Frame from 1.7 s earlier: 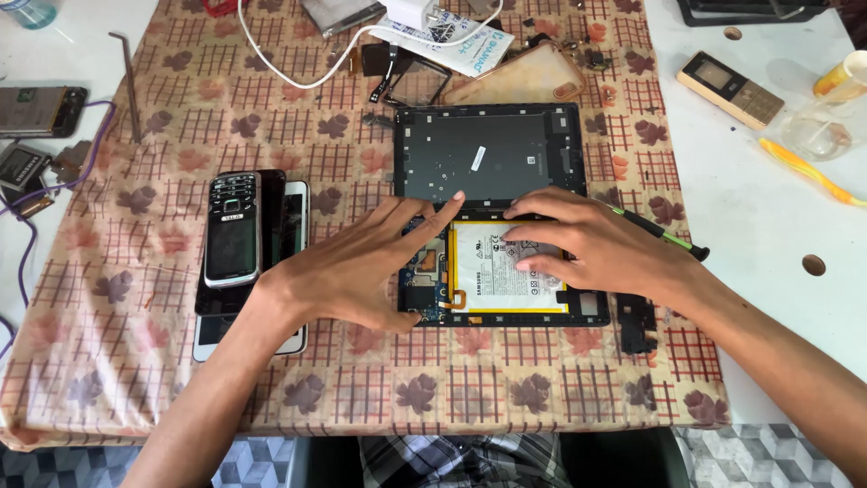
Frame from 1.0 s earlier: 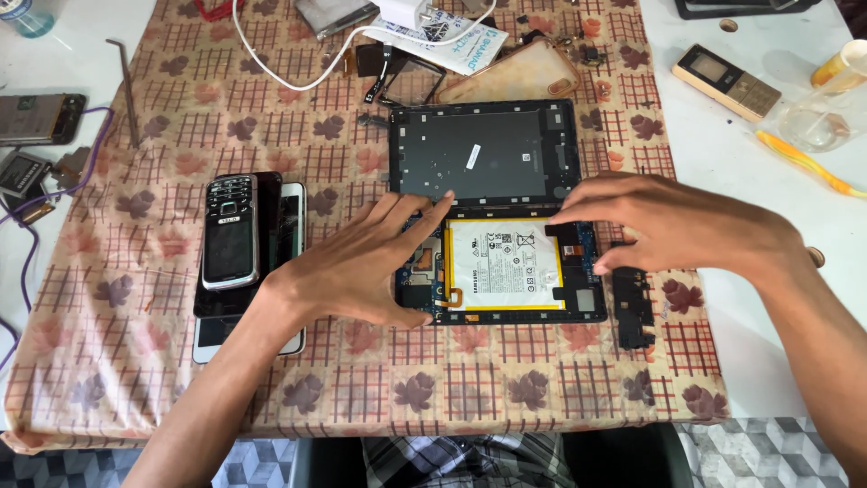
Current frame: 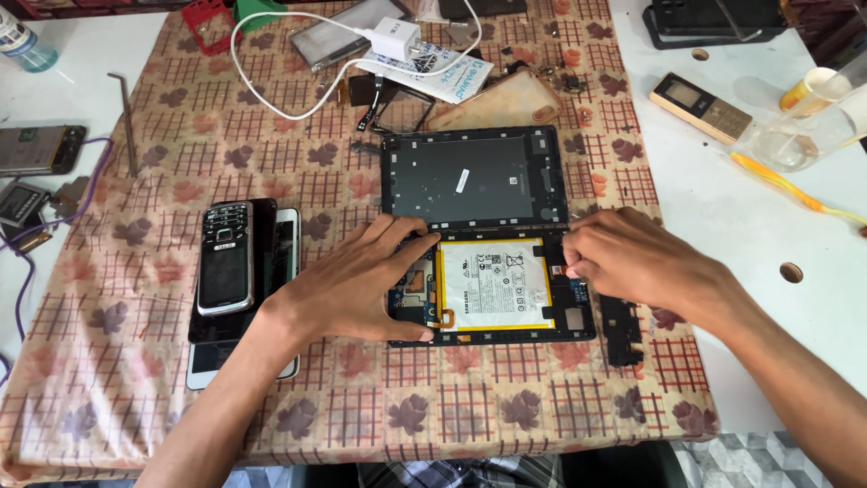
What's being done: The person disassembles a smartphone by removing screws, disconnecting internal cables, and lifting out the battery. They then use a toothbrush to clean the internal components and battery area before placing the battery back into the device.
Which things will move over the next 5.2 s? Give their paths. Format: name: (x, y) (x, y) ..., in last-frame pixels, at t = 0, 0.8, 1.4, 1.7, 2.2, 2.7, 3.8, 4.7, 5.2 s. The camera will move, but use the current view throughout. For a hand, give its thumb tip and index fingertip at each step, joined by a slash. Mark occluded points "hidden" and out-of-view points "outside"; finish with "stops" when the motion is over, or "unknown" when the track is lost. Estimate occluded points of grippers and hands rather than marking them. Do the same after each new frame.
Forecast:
left hand: (420, 350)/(431, 235) (421, 350)/(431, 231) (410, 355)/(429, 226) (387, 360)/(422, 218) (386, 357)/(417, 217) (397, 317)/(407, 214) (386, 285)/(410, 202) (385, 317)/(431, 206) (363, 292)/(429, 209)
right hand: (580, 268)/(585, 271) (583, 265)/(585, 271) (530, 277)/(528, 258) (467, 292)/(453, 239) (450, 310)/(441, 224) (432, 244)/(433, 240) (440, 239)/(447, 240) (451, 293)/(430, 296) (473, 322)/(453, 320)

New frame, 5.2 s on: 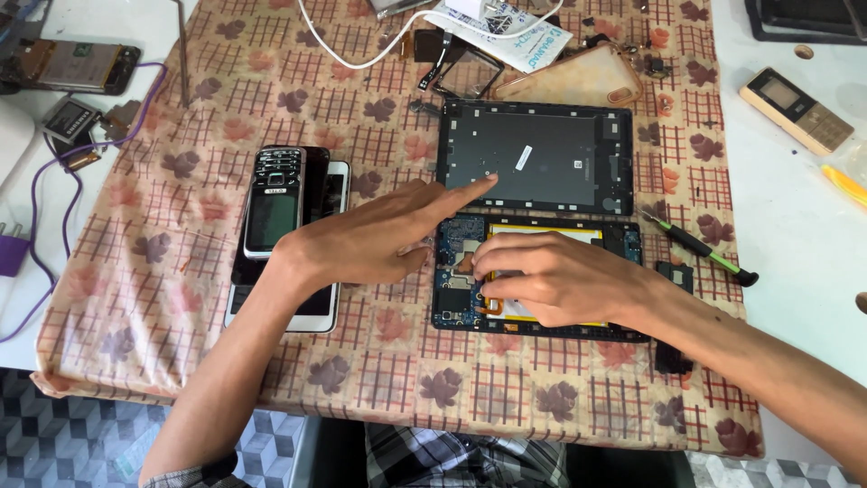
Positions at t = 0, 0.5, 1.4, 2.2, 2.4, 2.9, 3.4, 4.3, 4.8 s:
left hand: (406, 256)/(485, 179) (406, 244)/(486, 179) (412, 247)/(488, 174) (413, 242)/(483, 178) (402, 239)/(489, 176) (404, 236)/(489, 174) (403, 237)/(484, 180) (433, 308)/(481, 187) (431, 296)/(483, 200)
right hand: (512, 301)/(491, 296) (482, 283)/(447, 282) (470, 276)/(437, 289) (448, 292)/(441, 286) (468, 269)/(448, 273) (485, 281)/(467, 282) (472, 273)/(472, 265) (496, 233)/(489, 220) (480, 327)/(478, 315)

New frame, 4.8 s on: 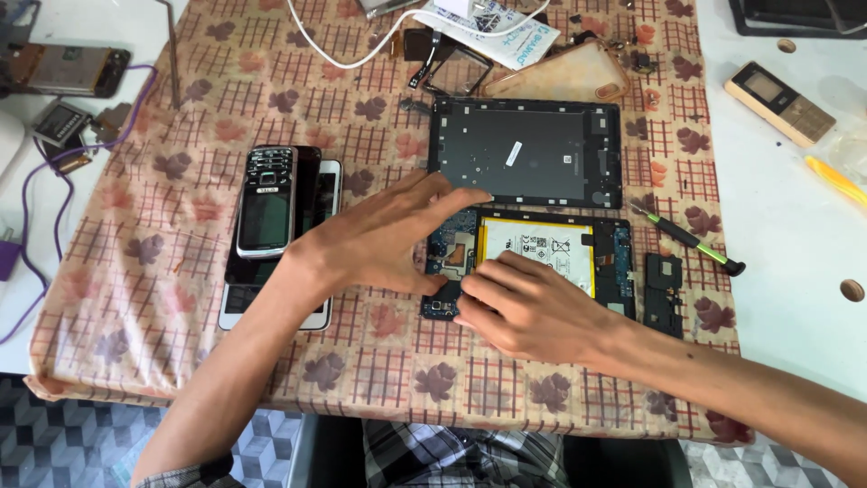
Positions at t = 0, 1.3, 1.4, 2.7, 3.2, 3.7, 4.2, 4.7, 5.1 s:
green and black screwdriver: (683, 237) (683, 237) (683, 237) (683, 237) (661, 220) (614, 221) (558, 222) (555, 217) (553, 213)
left hand: (427, 290)/(478, 194) (420, 268)/(483, 187) (422, 270)/(483, 187) (423, 228)/(472, 189) (440, 296)/(479, 195) (439, 317)/(481, 193) (427, 323)/(472, 186) stops
right hand: (475, 320)/(474, 309) (483, 299)/(469, 288) (483, 302)/(472, 289) (481, 253)/(485, 247) (641, 218)/(646, 202) (600, 242)/(556, 221) (534, 207)/(508, 197) (531, 209)/(516, 202) (524, 218)/(509, 203)

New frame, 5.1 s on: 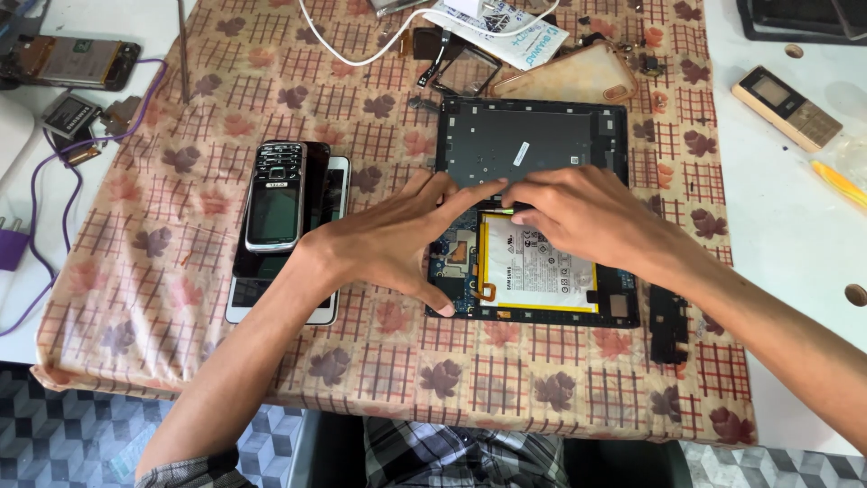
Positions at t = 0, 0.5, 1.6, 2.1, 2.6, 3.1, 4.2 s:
green and black screwdriver: (562, 216) (540, 261) (535, 327) (528, 339) (509, 353) (547, 330) (655, 256)
left hand: (435, 325)/(492, 185) (432, 325)/(496, 185) (423, 304)/(493, 178) (420, 296)/(491, 183) (410, 300)/(484, 188) (425, 318)/(504, 196) (419, 257)/(485, 249)
right hand: (532, 219)/(516, 205) (532, 273)/(505, 257) (538, 333)/(502, 320) (544, 360)/(519, 342) (529, 357)/(497, 330) (576, 349)/(536, 320) (647, 271)/(638, 248)

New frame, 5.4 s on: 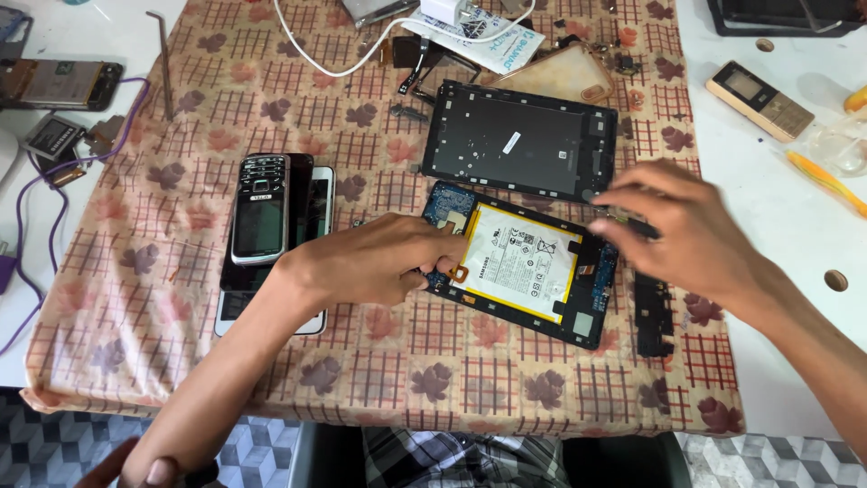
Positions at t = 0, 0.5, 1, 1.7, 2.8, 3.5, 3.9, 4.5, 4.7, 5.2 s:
opened tablet with yellow-edged battery: (515, 262) (512, 265) (520, 251) (524, 245) stops
green and black screwdriver: (645, 230) (658, 188) stops
left hand: (401, 273)/(429, 267) (414, 293)/(466, 197) (431, 300)/(466, 184) (438, 303)/(455, 186) (443, 302)/(448, 196) (451, 287)/(449, 236) (448, 263)/(462, 225) (452, 277)/(469, 244) (451, 278)/(473, 240) (449, 230)/(460, 220)
right hand: (593, 232)/(594, 207) (497, 333)/(483, 212) (530, 320)/(490, 196) (535, 319)/(491, 199) (534, 319)/(490, 199) (512, 310)/(487, 244) (509, 319)/(478, 254) (513, 308)/(486, 258) (513, 309)/(487, 256) (509, 309)/(481, 253)

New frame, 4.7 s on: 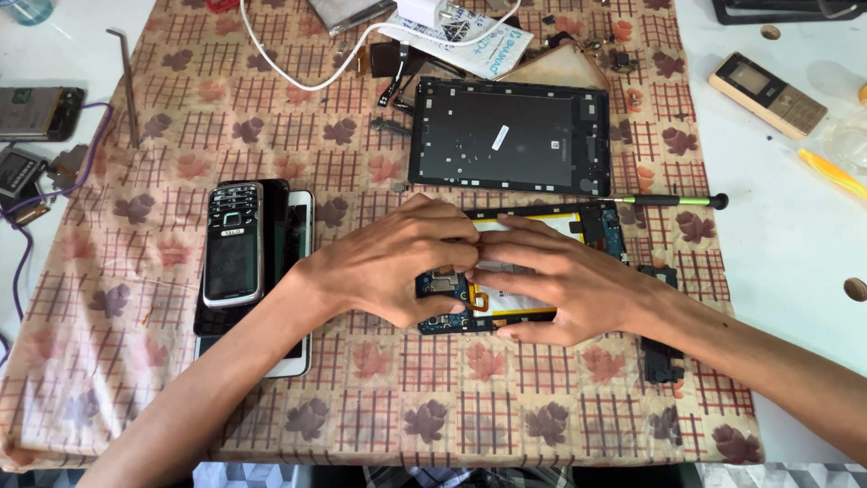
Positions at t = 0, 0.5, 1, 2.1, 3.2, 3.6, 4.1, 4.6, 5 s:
left hand: (444, 311)/(465, 270) (439, 260)/(450, 249) (440, 285)/(453, 193) (409, 204)/(424, 197) (389, 197)/(407, 186) (389, 205)/(408, 187) (386, 206)/(410, 181) (383, 206)/(397, 196) (389, 204)/(398, 195)
right hand: (511, 339)/(482, 283) (508, 338)/(475, 281) (503, 332)/(477, 273) (496, 329)/(474, 266) (432, 263)/(431, 231) (449, 255)/(438, 235) (449, 251)/(435, 228) (447, 292)/(452, 271) (434, 275)/(448, 274)

